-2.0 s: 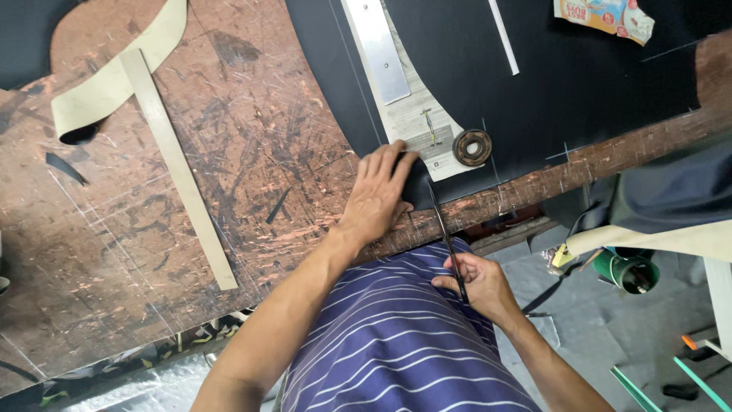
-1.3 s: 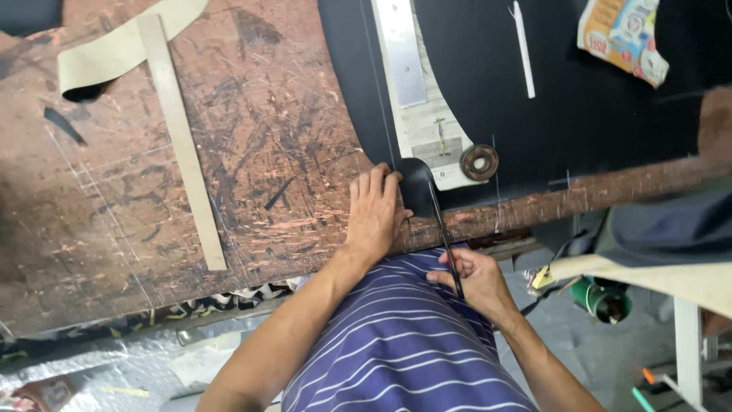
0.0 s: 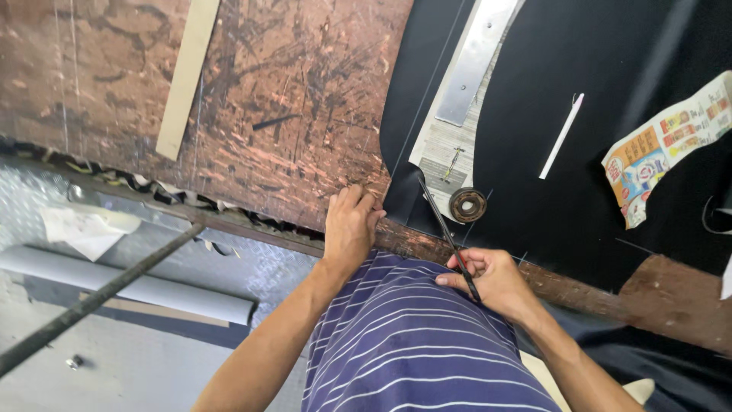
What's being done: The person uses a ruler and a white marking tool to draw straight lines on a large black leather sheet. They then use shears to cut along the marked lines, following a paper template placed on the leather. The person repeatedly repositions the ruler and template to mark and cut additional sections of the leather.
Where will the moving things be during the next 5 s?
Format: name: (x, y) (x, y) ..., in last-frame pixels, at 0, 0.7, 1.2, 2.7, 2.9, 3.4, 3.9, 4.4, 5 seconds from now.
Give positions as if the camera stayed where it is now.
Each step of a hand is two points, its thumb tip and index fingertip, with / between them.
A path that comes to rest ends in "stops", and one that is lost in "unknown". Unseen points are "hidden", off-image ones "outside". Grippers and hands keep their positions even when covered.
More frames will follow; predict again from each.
red and black handled shears: (448, 237) (470, 212) (468, 202) (474, 207) (471, 193) (509, 243) (426, 309) (429, 296) (431, 297)
small rusty bearing weight: (467, 205) (467, 205) (467, 205) (496, 213) (491, 200) (453, 188) stops
small black leather offcut: (400, 197) (406, 196) (403, 197) (395, 221) stops
left hand: (382, 214)/(377, 210) (391, 212)/(383, 209) (390, 214)/(384, 210) (444, 245)/(458, 212) (436, 242)/(460, 213) (431, 240)/(450, 218) (426, 249)/(455, 228) (413, 240)/(452, 228) (413, 239)/(452, 228)
right hand: (439, 282)/(447, 275) (480, 259)/(490, 245) (481, 244)/(488, 228) (479, 227)/(498, 188) (475, 213)/(495, 176) (474, 278)/(494, 259) (399, 350)/(409, 329) (396, 330)/(410, 314) (401, 323)/(409, 315)

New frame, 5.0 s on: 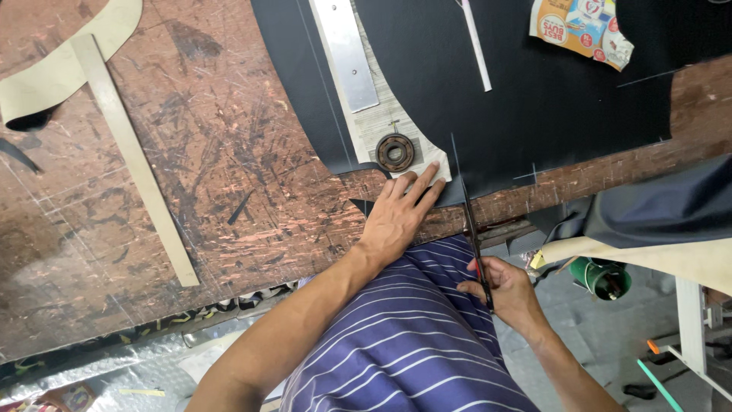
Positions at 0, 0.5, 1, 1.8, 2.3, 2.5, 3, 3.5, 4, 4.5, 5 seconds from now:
red and black handled shears: (476, 244) (473, 228) (470, 216) (511, 215) (542, 175) (530, 165) (528, 160) (525, 165) (514, 169) (495, 178) (492, 164)
left hand: (414, 210)/(440, 177) (418, 210)/(441, 178) (423, 210)/(442, 178) (443, 221)/(444, 213) (465, 199)/(472, 194) (461, 192)/(465, 186) (462, 185)/(465, 180) (464, 186)/(467, 180) (464, 187)/(467, 184) (464, 191)/(466, 189) (465, 177)/(466, 173)
right hand: (463, 285)/(467, 271) (459, 272)/(468, 260) (454, 258)/(462, 245) (517, 263)/(511, 244) (581, 208)/(562, 188) (576, 194)/(555, 174) (573, 190)/(560, 170) (567, 195)/(555, 175) (549, 198)/(538, 179) (531, 207)/(522, 187) (518, 191)/(513, 169)

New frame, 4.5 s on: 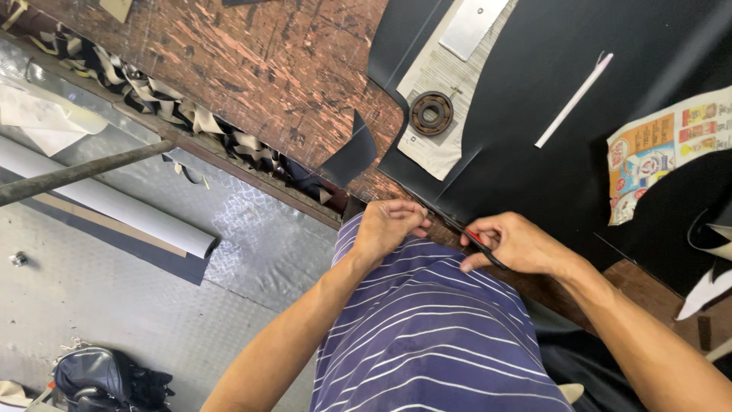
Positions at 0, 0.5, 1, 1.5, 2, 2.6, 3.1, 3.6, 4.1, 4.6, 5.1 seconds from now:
red and black handled shears: (457, 225) (461, 215) (491, 212) (477, 239) (472, 228) (476, 226) (479, 225) (479, 224) (481, 223) (482, 222) (477, 219)
left hand: (423, 213)/(425, 213) (431, 205)/(433, 204) (384, 212)/(377, 211) (470, 135)/(477, 115) (456, 159)/(489, 115) (451, 161)/(486, 128) (452, 162)/(487, 124) stops
right hand: (460, 269)/(466, 251) (458, 251)/(467, 234) (484, 255)/(490, 237) (461, 279)/(462, 267) (452, 264)/(455, 247) (453, 260)/(461, 244) (453, 256)/(462, 244) (455, 258)/(464, 243) (459, 260)/(468, 243) (460, 258)/(470, 243) (451, 249)/(462, 235)

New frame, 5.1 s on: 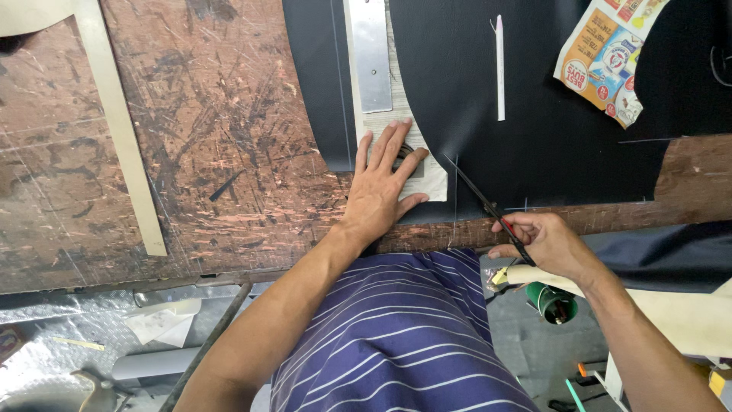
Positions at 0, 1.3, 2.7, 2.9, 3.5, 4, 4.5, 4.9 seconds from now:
red and black handled shears: (493, 211) (468, 199) (445, 171) (443, 162) (436, 144) (430, 121) (423, 98) (423, 87)
left hand: (428, 201)/(427, 152) (429, 201)/(416, 132) (428, 192)/(415, 129) (427, 191)/(415, 129) (418, 190)/(409, 118) (425, 178)/(411, 124) (427, 171)/(409, 118) (403, 151)/(406, 104)
right hand: (490, 257)/(492, 231) (456, 245)/(464, 229) (428, 211)/(436, 197) (426, 207)/(436, 197) (417, 186)/(430, 177) (411, 165)/(423, 154) (403, 139)/(415, 133) (399, 125)/(411, 121)

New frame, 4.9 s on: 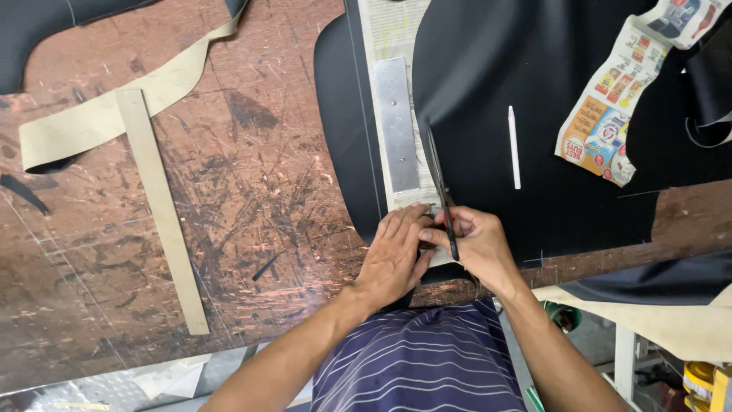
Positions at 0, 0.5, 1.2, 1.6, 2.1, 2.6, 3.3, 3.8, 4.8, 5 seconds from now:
red and black handled shears: (443, 195) (436, 177) (425, 161) (425, 156) (424, 149) (421, 131) (416, 106) (411, 89) (416, 54) (415, 50)
left hand: (428, 254)/(431, 217) (407, 240)/(407, 190) (403, 217)/(394, 160) (388, 71)/(398, 9) (393, 15)/outside (395, 48)/outside (395, 50)/outside (395, 48)/outside (394, 42)/outside (392, 41)/outside
right hand: (423, 232)/(432, 223) (415, 218)/(421, 209) (402, 197)/(408, 190) (399, 194)/(408, 188) (394, 184)/(404, 179) (390, 165)/(398, 167) (383, 135)/(385, 142) (377, 114)/(378, 123) (380, 66)/(379, 78) (379, 62)/(376, 76)

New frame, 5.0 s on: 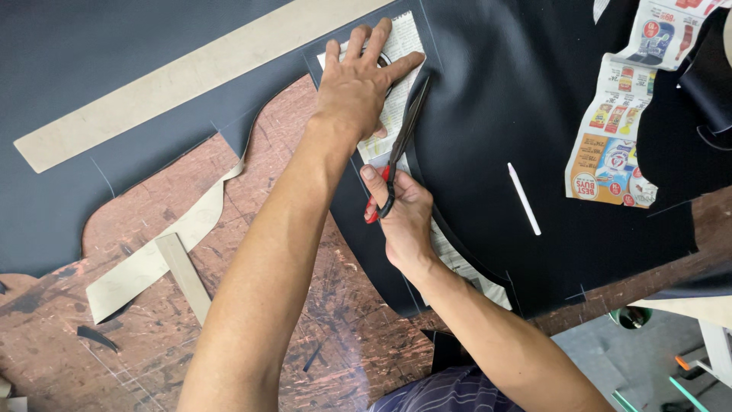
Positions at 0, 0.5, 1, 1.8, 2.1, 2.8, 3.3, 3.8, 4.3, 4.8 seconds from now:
red and black handled shears: (397, 152) (398, 142) (412, 139) (467, 136) (468, 131) (461, 101) (462, 88) (487, 81) outside outside
left hand: (375, 138)/(424, 54) (373, 138)/(422, 52) (377, 138)/(411, 33) unknown
right hand: (368, 172)/(368, 180) (368, 160)/(369, 169) (385, 159)/(382, 173) (455, 182)/(460, 176) (454, 175)/(460, 170) (444, 146)/(453, 137) (443, 135)/(453, 129) (496, 105)/(486, 119) outside outside

